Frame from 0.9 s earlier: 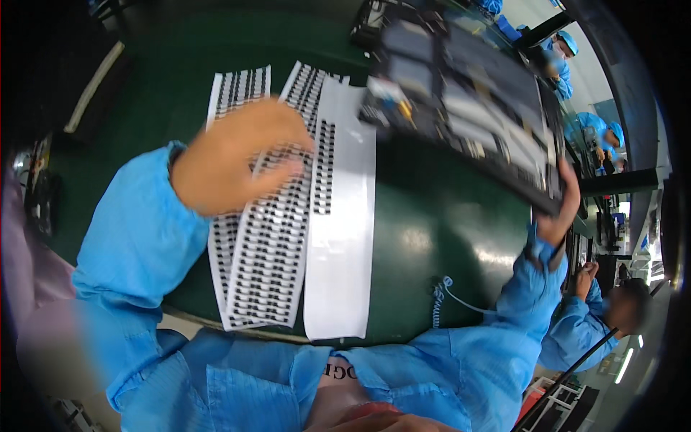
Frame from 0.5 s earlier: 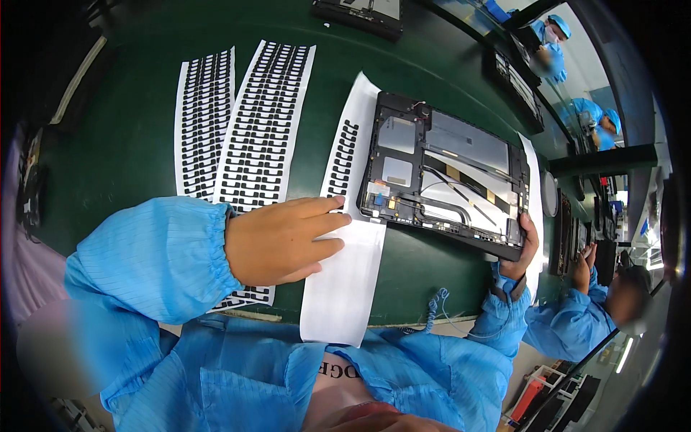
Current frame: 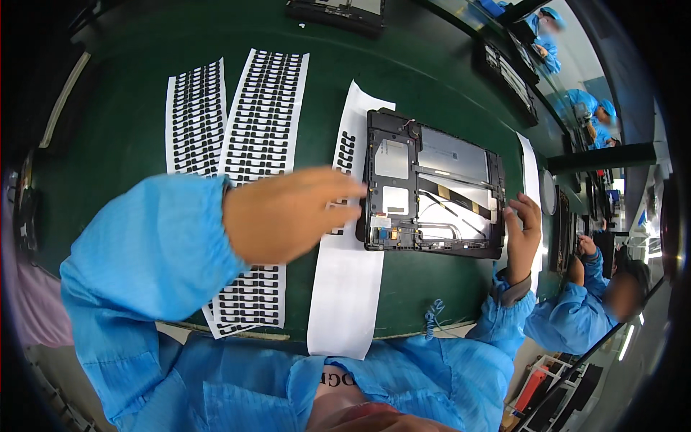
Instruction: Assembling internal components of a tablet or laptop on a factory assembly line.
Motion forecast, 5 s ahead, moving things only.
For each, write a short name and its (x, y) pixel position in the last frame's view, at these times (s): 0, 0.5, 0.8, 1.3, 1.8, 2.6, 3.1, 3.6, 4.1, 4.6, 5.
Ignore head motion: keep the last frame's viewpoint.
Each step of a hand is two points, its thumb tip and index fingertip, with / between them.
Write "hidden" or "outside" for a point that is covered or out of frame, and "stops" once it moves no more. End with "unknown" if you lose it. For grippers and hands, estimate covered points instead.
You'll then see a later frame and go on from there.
small black sticker: hidden hidden (344, 158) (481, 259) (435, 249) (431, 251) (434, 251) (429, 250) (433, 243) hidden hidden
left hand: (320, 228)/(350, 209) (318, 212)/(343, 177) (313, 207)/(343, 175) (319, 235)/(358, 206) (358, 265)/(374, 258) (357, 269)/(369, 255) (385, 271)/(403, 259) (386, 271)/(399, 261) (378, 264)/(401, 253) (316, 213)/(337, 178) (312, 210)/(331, 177)
right hand: (509, 211)/(512, 202) (360, 153)/(365, 143) (357, 136)/(357, 133) (482, 265)/(483, 262) (438, 255)/(443, 251) (436, 256)/(442, 253) (440, 255)/(451, 250) (435, 263)/(440, 249) (446, 258)/(449, 247) (355, 154)/(360, 149) (342, 142)/(340, 137)

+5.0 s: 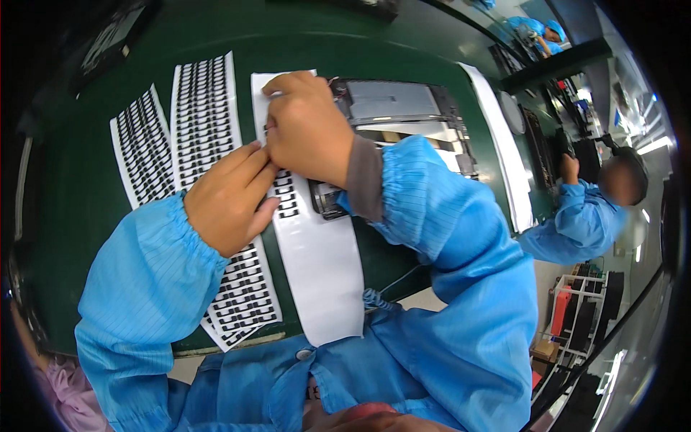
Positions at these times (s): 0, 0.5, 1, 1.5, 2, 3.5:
small black sticker: (268, 152) (476, 170) (454, 183) (452, 187) stops
left hand: (267, 202)/(274, 162) (239, 208)/(258, 170) (393, 227)/(403, 207) (390, 229)/(393, 210) (395, 230)/(395, 212) (415, 226)/(425, 209)
right hand: (274, 125)/(271, 120) (477, 178)/(478, 178) (456, 188)/(457, 183) (451, 193)/(455, 187) (450, 192)/(453, 188) (453, 200)/(456, 190)

